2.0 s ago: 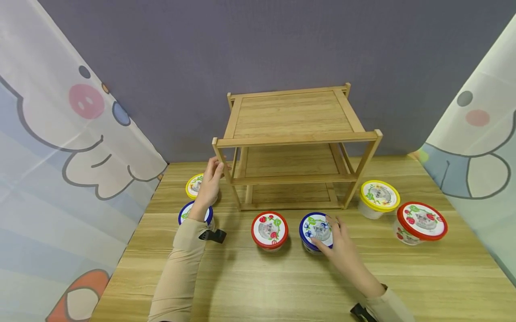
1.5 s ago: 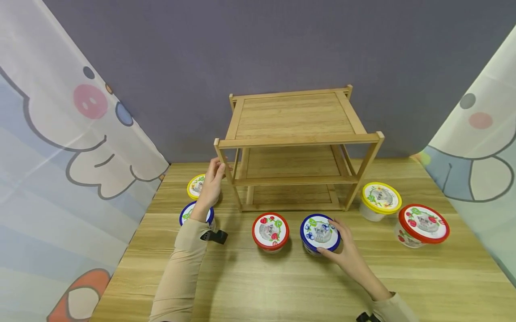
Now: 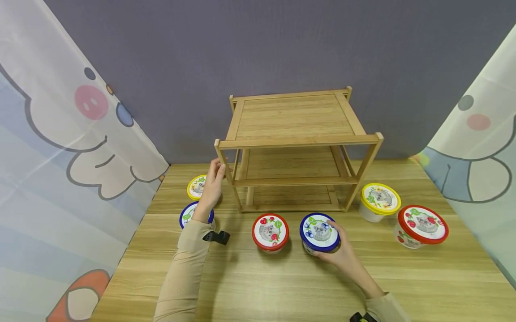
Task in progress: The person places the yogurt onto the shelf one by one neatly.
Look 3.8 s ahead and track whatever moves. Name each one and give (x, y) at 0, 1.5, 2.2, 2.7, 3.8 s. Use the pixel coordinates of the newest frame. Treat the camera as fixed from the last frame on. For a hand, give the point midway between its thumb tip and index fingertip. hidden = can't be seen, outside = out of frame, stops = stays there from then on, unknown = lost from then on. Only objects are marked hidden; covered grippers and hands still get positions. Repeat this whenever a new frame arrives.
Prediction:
blue-lidded yogurt tub: (319, 234) (312, 198) (297, 173) (293, 152) (267, 110)
right hand: (324, 242) (316, 202) (303, 172) (299, 146) (270, 96)

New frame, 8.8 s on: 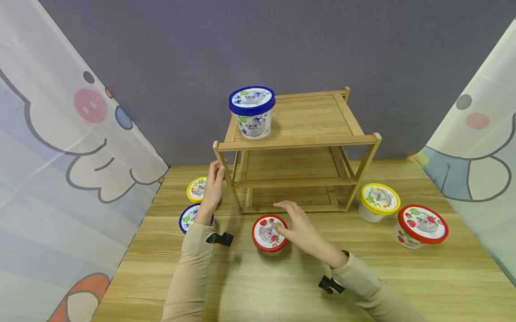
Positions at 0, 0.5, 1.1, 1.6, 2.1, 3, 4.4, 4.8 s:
red-lidded yogurt tub: (270, 234) (270, 234) (269, 234) (270, 234) (272, 234) (275, 232) (279, 228) (280, 227)
right hand: (273, 219) (268, 234) (264, 241) (264, 241) (268, 241) (272, 237) (277, 237) (279, 236)

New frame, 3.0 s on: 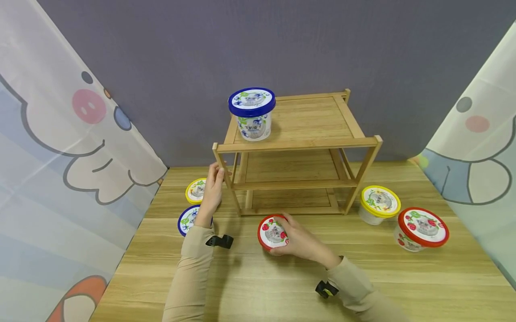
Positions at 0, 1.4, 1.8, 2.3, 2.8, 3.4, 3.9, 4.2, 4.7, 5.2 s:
right hand: (272, 239) (276, 240) (279, 238) (279, 236) (277, 235) (278, 235) (279, 236) (281, 236) stops

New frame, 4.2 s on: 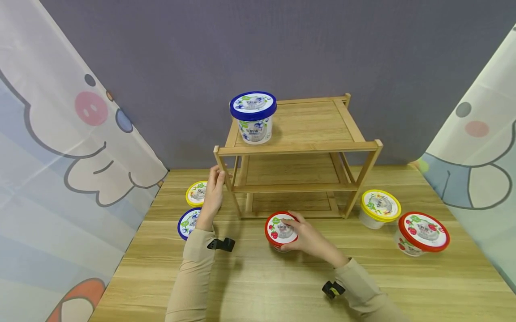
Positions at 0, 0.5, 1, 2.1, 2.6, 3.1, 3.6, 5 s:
red-lidded yogurt tub: (282, 231) (283, 231) (284, 231) (283, 232) (283, 232) (283, 231) (283, 232) (312, 197)
right hand: (281, 239) (282, 240) (284, 240) (280, 236) (281, 238) (282, 238) (281, 238) (312, 200)

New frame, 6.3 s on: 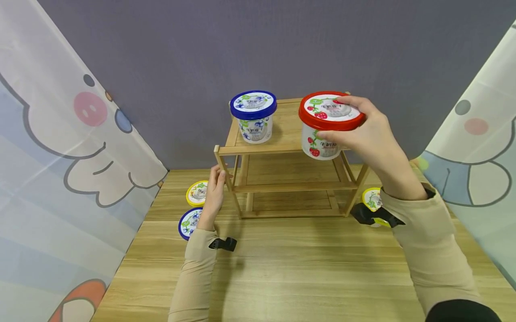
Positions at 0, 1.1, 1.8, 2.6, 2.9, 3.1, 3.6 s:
red-lidded yogurt tub: (329, 124) (331, 110) stops
right hand: (332, 113) (333, 95) (332, 98) (336, 99) (343, 102) (353, 105) (376, 123)

